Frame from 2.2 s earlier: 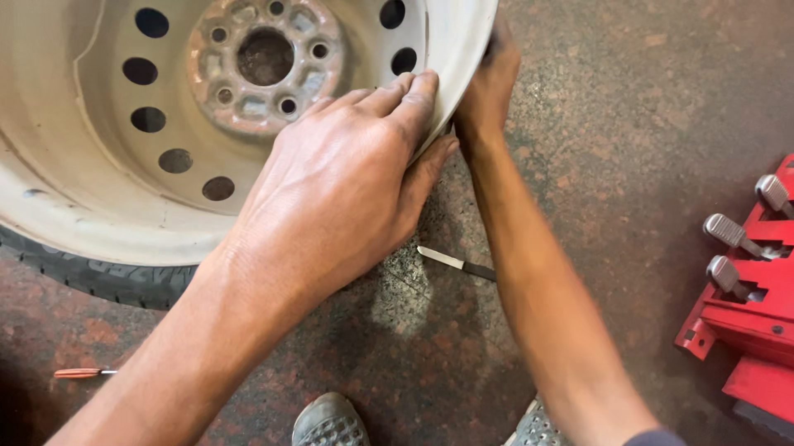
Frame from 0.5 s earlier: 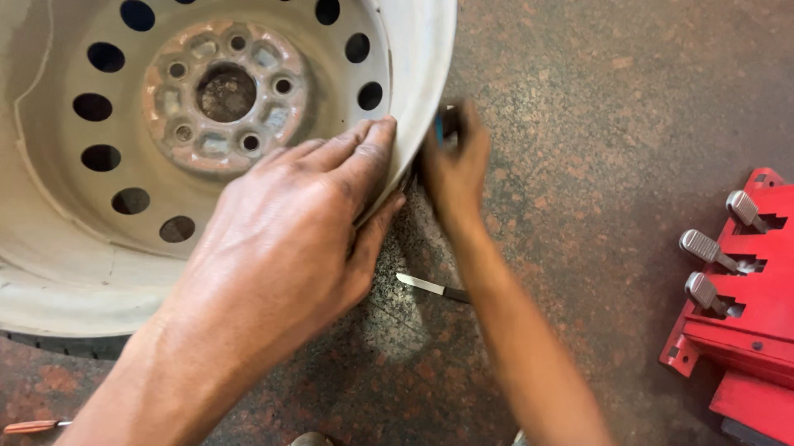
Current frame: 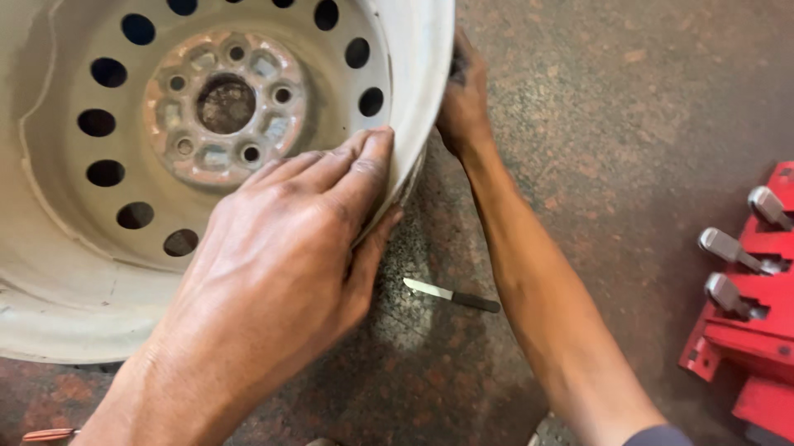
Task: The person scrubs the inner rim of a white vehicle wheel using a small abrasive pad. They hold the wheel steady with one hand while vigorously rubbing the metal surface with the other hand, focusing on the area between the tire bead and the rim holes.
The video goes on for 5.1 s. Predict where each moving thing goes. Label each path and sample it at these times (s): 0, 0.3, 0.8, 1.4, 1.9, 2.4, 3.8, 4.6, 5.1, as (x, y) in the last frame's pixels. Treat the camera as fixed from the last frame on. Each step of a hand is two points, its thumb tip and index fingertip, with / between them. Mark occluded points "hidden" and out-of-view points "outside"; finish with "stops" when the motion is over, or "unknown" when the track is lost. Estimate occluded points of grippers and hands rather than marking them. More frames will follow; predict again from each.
white steel wheel rim: (205, 124) (194, 132) (203, 133) (212, 153) (204, 147) (198, 150) (181, 122) (184, 124) (195, 125)
brown and blue abrasive pad: (457, 64) (433, 89) (436, 109) (425, 201) (443, 112) (443, 119) (430, 176) (424, 170) (440, 67)
left hand: (377, 221)/(372, 137) (363, 221)/(359, 130) (275, 260)/(228, 234) (347, 204)/(326, 229) (351, 201)/(327, 230) (356, 219)/(327, 231) (320, 231)/(284, 222) (323, 234)/(262, 238) (316, 247)/(255, 256)
right hand: (419, 68)/(420, 48) (403, 90)/(408, 78) (413, 116)/(418, 123) (418, 169)/(435, 177) (416, 111)/(426, 123) (415, 119)/(427, 117) (413, 159)/(416, 166) (407, 140)/(414, 142) (418, 77)/(428, 91)

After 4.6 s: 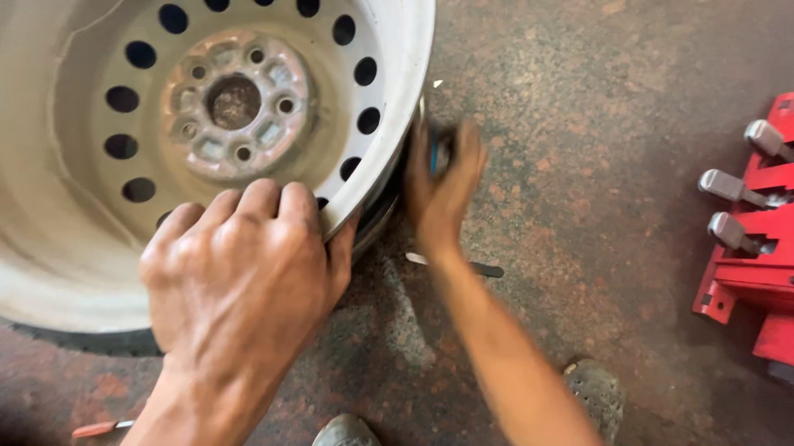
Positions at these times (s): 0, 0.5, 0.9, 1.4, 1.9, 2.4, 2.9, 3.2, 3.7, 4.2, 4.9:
white steel wheel rim: (208, 121) (218, 122) (213, 121) (203, 115) (208, 115) (218, 120) (210, 119) (195, 134) (238, 127) (200, 135) (224, 89)
brown and blue abrasive pad: (437, 154) (446, 50) (448, 61) (436, 159) (449, 119) (455, 40) (430, 174) (428, 109) (475, 224) (457, 243) (457, 243)
black-handled knife: (473, 268) (473, 268) (473, 268) (473, 268) (473, 268) (473, 268) (473, 268) (473, 268) (473, 268) (491, 224) outside
left hand: (341, 217)/(285, 224) (336, 230)/(280, 241) (334, 231)/(285, 238) (330, 229)/(279, 241) (332, 232)/(280, 246) (338, 232)/(284, 246) (263, 264)/(196, 265) (328, 213)/(269, 243) (337, 177)/(287, 179) (373, 164)/(349, 158) (370, 175)/(355, 153)
right hand: (418, 125)/(425, 127) (425, 63)/(437, 76) (425, 69)/(435, 85) (422, 124)/(430, 136) (424, 108)/(433, 113) (421, 56)/(430, 48) (419, 158)/(421, 159) (408, 104)/(420, 103) (475, 228)/(481, 213) (455, 222)/(453, 217) outside

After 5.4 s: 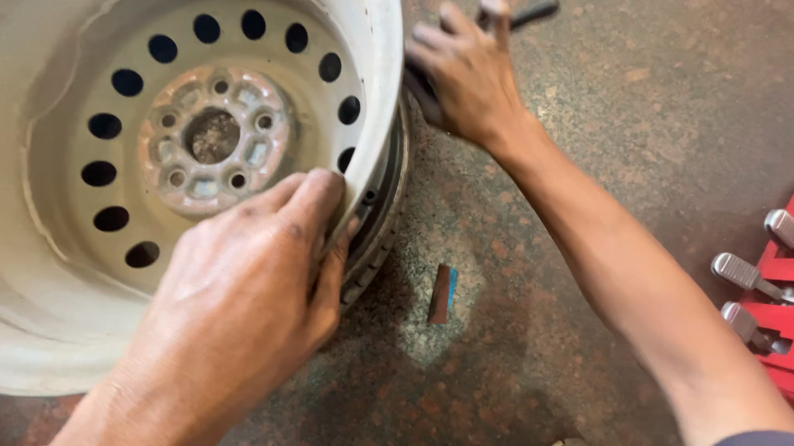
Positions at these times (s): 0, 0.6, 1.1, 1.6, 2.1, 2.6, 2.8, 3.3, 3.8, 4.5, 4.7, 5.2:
white steel wheel rim: (186, 155) (185, 162) (166, 183) (159, 181) (154, 172) (136, 227) (136, 240) (142, 199) (156, 163) (167, 174) (158, 170) (181, 155)
brown and blue abrasive pad: (443, 294) (443, 294) (443, 294) (443, 294) (443, 294) (443, 294) (443, 294) (414, 218) (429, 168) (403, 233) (424, 115) (445, 98)
black-handled knife: (506, 20) (522, 90) (489, 186) (495, 184) (487, 90) (525, 328) (470, 307) stops
left hand: (338, 229)/(327, 222) (346, 225)/(334, 213) (344, 224)/(331, 213) (338, 222)/(332, 211) (338, 220)/(333, 213) (343, 211)/(330, 184) (347, 219)/(329, 190) (339, 228)/(330, 215) (348, 226)/(334, 212) (352, 219)/(340, 204) (304, 237)/(289, 223) (297, 255)/(231, 270)
right hand: (409, 73)/(417, 62) (422, 104)/(435, 104) (421, 146)/(435, 151) (431, 139)/(442, 140) (427, 106)/(424, 90) (492, 243)/(497, 236) (457, 270)/(483, 253) (409, 199)/(410, 210) (409, 159)/(416, 171) (398, 197)/(412, 209) (408, 118)/(421, 132) (415, 93)/(433, 86)

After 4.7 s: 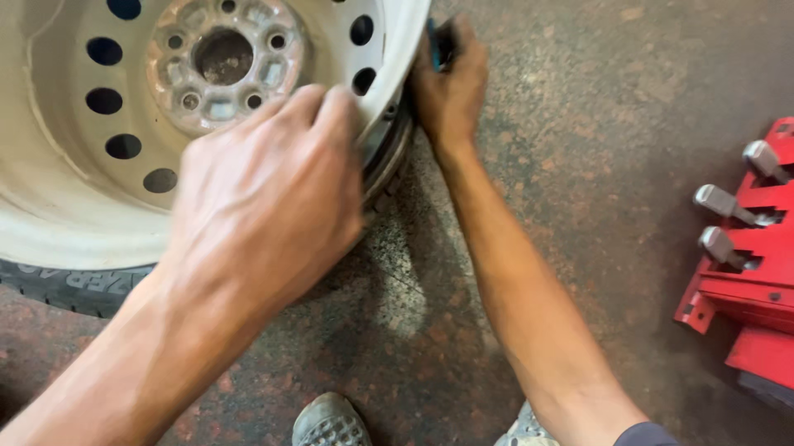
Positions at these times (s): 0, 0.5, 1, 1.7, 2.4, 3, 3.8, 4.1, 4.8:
white steel wheel rim: (198, 81) (213, 72) (194, 77) (203, 75) (200, 74) (185, 82) (178, 90) (170, 88) (168, 79)
brown and blue abrasive pad: (438, 46) (457, 30) (423, 136) (451, 47) (441, 94) (433, 130) (443, 101) (433, 75) (411, 145)
left hand: (337, 152)/(319, 142) (325, 177)/(263, 191) (318, 175)/(268, 198) (321, 184)/(284, 190) (317, 194)/(281, 201) (304, 195)/(275, 201) (279, 213)/(239, 199) (301, 178)/(260, 210) (311, 165)/(265, 190)
right hand: (420, 52)/(432, 68) (426, 28)/(442, 22) (409, 112)/(416, 125) (425, 62)/(429, 65) (416, 41)/(420, 33) (419, 100)/(424, 95) (427, 75)/(435, 74) (401, 62)/(423, 42) (405, 111)/(413, 119)

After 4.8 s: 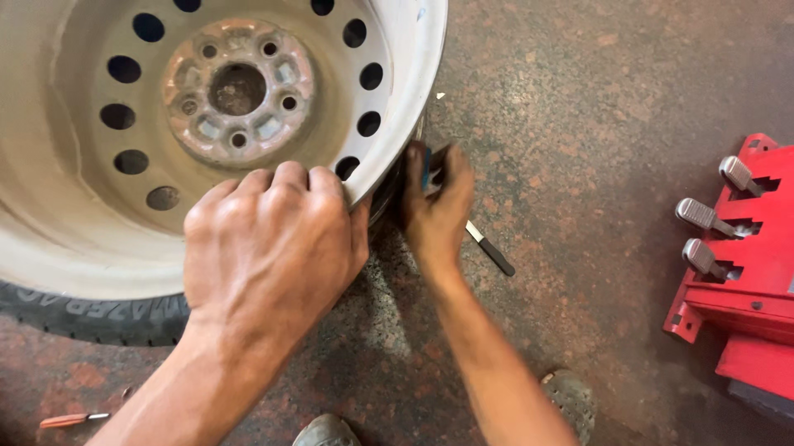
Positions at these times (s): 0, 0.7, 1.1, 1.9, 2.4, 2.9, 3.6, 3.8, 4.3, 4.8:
white steel wheel rim: (213, 109) (212, 114) (214, 103) (231, 102) (190, 92) (188, 98) (235, 97) (230, 83) (245, 87) (230, 90)
brown and blue abrasive pad: (428, 167) (441, 137) (447, 118) (446, 124) (446, 128) outside (456, 53) (442, 145) (463, 71) (452, 103)
left hand: (346, 190)/(299, 214) (352, 205)/(304, 214) (354, 213)/(306, 217) (359, 211)/(314, 222) (235, 236)/(172, 210) (318, 211)/(246, 226) (376, 199)/(306, 214) (371, 202)/(310, 212) (364, 212)/(307, 219) (370, 205)/(314, 213)
right hand: (420, 135)/(426, 142) (417, 115)/(431, 99) (419, 105)/(431, 105) (426, 43)/(426, 31) (437, 106)/(434, 101) outside (432, 53)/(440, 62) (431, 111)/(434, 111) (436, 70)/(442, 75) (428, 94)/(438, 99)

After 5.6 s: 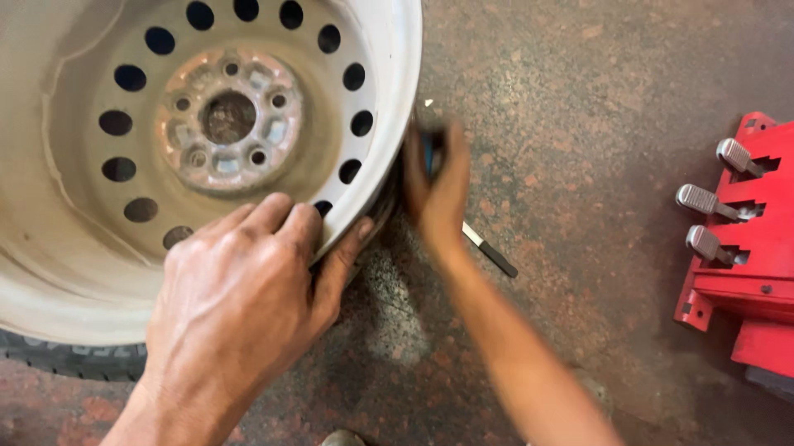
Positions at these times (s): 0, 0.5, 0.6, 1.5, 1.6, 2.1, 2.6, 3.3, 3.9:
white steel wheel rim: (202, 134) (199, 140) (215, 141) (214, 143) (214, 140) (213, 135) (207, 143) (206, 133) (228, 133)
brown and blue abrasive pad: (431, 151) (424, 177) (442, 102) (430, 155) (427, 166) (438, 82) (433, 166) (427, 179) (445, 64)
left hand: (349, 237)/(297, 251) (354, 238)/(305, 246) (355, 239)/(305, 251) (343, 219)/(268, 257) (342, 222)/(270, 254) (342, 230)/(281, 243) (341, 236)/(292, 246) (335, 235)/(289, 243) (336, 245)/(291, 255)
right hand: (412, 125)/(417, 123) (413, 143)/(417, 134) (412, 104)/(418, 93) (415, 126)/(425, 134) (410, 137)/(421, 145) (412, 90)/(429, 99) (417, 132)/(427, 141) (414, 142)/(417, 145) (413, 76)/(419, 75)

